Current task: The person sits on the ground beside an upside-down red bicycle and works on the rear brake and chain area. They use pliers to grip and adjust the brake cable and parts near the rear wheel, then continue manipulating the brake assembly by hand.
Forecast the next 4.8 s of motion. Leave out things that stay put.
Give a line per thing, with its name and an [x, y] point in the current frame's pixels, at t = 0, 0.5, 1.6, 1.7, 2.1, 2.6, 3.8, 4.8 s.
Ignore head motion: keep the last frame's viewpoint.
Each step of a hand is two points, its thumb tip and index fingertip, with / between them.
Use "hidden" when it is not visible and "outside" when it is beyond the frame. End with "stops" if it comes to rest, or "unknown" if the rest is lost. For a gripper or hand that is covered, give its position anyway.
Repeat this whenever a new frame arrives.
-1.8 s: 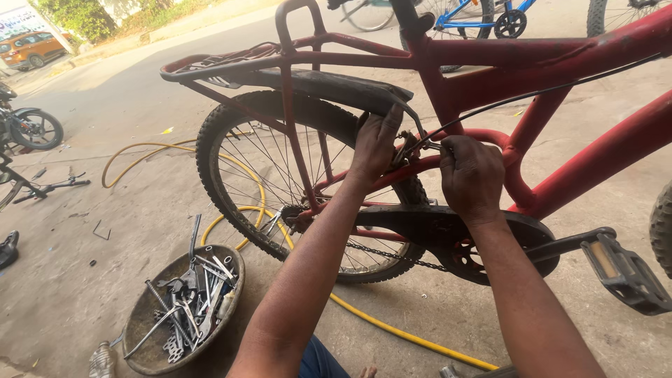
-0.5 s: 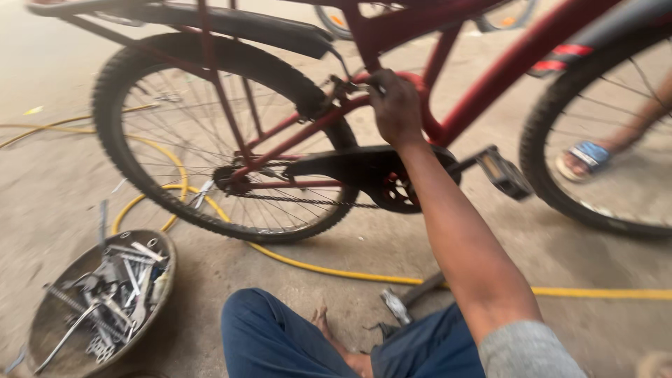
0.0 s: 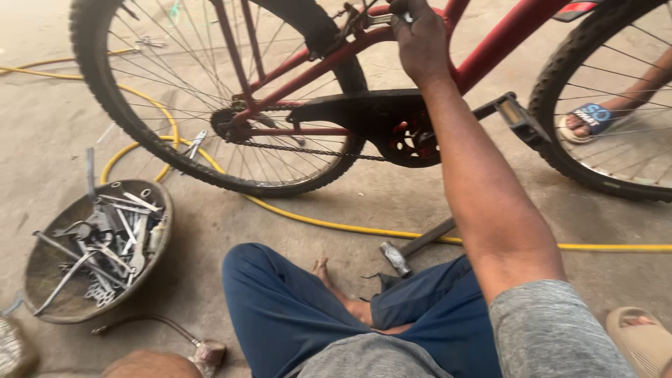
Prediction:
right hand: [391, 15]/[389, 11] [395, 17]/[395, 12] [394, 9]/outside [394, 9]/outside [385, 7]/outside [394, 1]/outside [388, 10]/[387, 9] [394, 23]/[393, 22]

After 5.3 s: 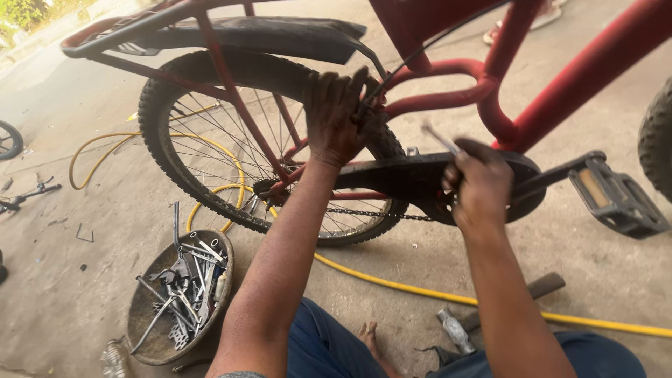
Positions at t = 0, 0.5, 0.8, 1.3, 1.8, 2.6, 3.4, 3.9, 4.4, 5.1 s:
small steel open-ended spanner: [444, 142] [406, 112] [402, 111] [398, 110] [402, 107] [405, 104] [402, 108] [426, 116] [414, 109] [410, 111]
left hand: [387, 113]/[363, 68] [386, 116]/[360, 70] [386, 116]/[360, 70] [387, 115]/[360, 71] [388, 117]/[359, 70] [381, 108]/[357, 74] [380, 112]/[358, 81] [386, 107]/[360, 80] [384, 104]/[364, 76] [385, 104]/[361, 74]
right hand: [457, 148]/[452, 139] [418, 116]/[419, 113] [412, 114]/[410, 116] [410, 117]/[400, 126] [420, 121]/[413, 130] [427, 115]/[422, 125] [430, 109]/[425, 108] [447, 113]/[440, 110] [442, 108]/[441, 111] [431, 116]/[428, 114]

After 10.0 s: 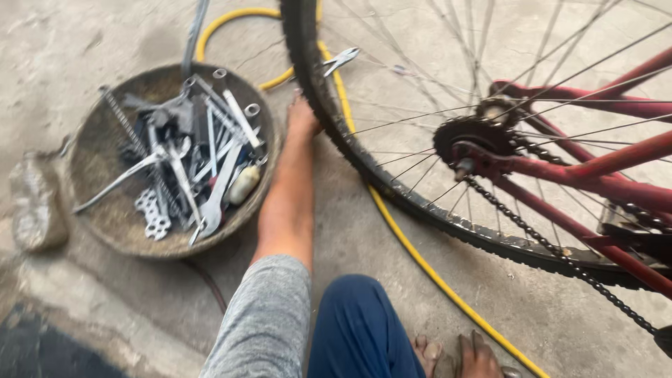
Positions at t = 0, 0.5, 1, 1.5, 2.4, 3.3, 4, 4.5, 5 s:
long metal pliers: [338, 62] [338, 62] [320, 115] [306, 210] [568, 366] outside outside outside outside
left hand: [324, 115]/[322, 81] [327, 83]/[325, 77] [337, 153]/[323, 147] [285, 236]/[289, 237] outside/[610, 354] outside outside outside outside
right hand: [454, 343]/[462, 327] [443, 329]/[453, 312] [432, 335]/[443, 314] [440, 331]/[445, 309] outside/[532, 361] outside outside outside outside

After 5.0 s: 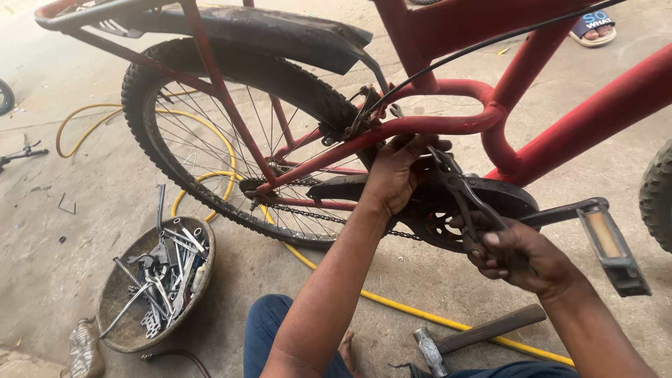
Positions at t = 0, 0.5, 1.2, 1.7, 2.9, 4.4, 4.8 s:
long metal pliers: [464, 195] [466, 189] [462, 186] [448, 188] [446, 199] [455, 190] [452, 188]
left hand: [421, 135]/[434, 134] [417, 131]/[430, 132] [419, 129]/[431, 131] [414, 131]/[431, 131] [414, 137]/[427, 133] [414, 128]/[423, 126] [414, 128]/[426, 125]
right hand: [488, 238]/[456, 225] [507, 219]/[462, 218] [500, 217]/[459, 217] [446, 241]/[451, 225] [449, 260]/[445, 231] [481, 229]/[452, 217] [448, 239]/[457, 215]

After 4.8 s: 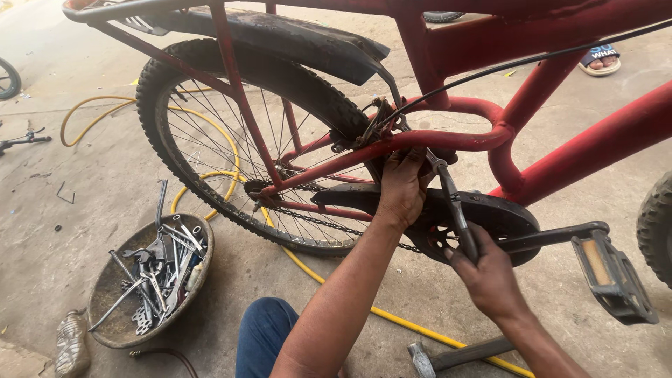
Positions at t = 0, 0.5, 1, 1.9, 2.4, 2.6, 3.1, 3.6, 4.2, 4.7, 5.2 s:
long metal pliers: [455, 204] [454, 208] [468, 218] [451, 221] [457, 208] [457, 207] [454, 202] [448, 205] [451, 211] [469, 204] [462, 200]
left hand: [422, 142]/[434, 140] [420, 144]/[434, 143] [431, 149]/[441, 143] [425, 146]/[432, 148] [421, 141]/[424, 145] [420, 140]/[422, 143] [416, 139]/[419, 130] [418, 149]/[419, 145] [417, 144]/[419, 139] stops
right hand: [448, 254]/[458, 230] [459, 262]/[458, 235] [469, 269]/[463, 255] [469, 255]/[440, 236] [481, 242]/[450, 223] [480, 238]/[451, 219] [461, 238]/[443, 221] [435, 245]/[445, 229] [464, 250]/[438, 234] [500, 221]/[456, 229] [459, 241]/[458, 220]

